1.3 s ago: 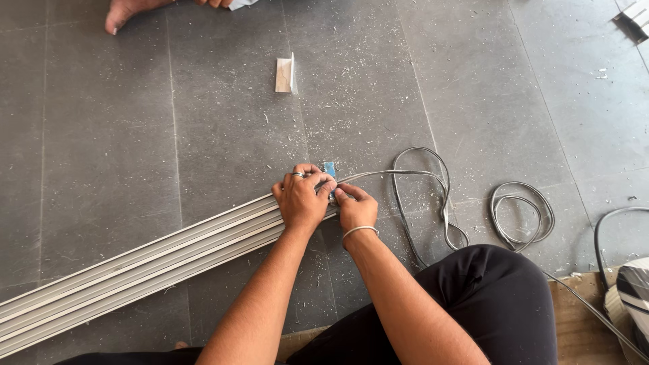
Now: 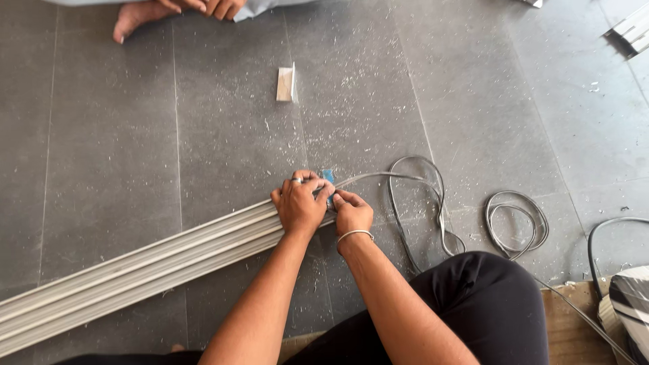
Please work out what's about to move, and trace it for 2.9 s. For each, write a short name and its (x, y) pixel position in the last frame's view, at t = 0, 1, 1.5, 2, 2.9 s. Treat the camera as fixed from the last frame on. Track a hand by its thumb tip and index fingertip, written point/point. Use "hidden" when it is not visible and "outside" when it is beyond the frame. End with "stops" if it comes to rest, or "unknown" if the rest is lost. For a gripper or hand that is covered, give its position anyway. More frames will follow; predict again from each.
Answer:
small blue cutter blade: (329, 181) (330, 183) (329, 184) (359, 185) (362, 202)
long grey sealing strip: (440, 199) (437, 199) (437, 199) (426, 199) (425, 210)
left hand: (330, 188)/(324, 187) (331, 189)/(326, 187) (332, 187)/(326, 186) (322, 174)/(319, 175) (197, 277)/(188, 223)
right hand: (337, 199)/(335, 196) (335, 199)/(338, 194) (334, 198)/(336, 194) (364, 195)/(366, 190) (361, 221)/(372, 194)

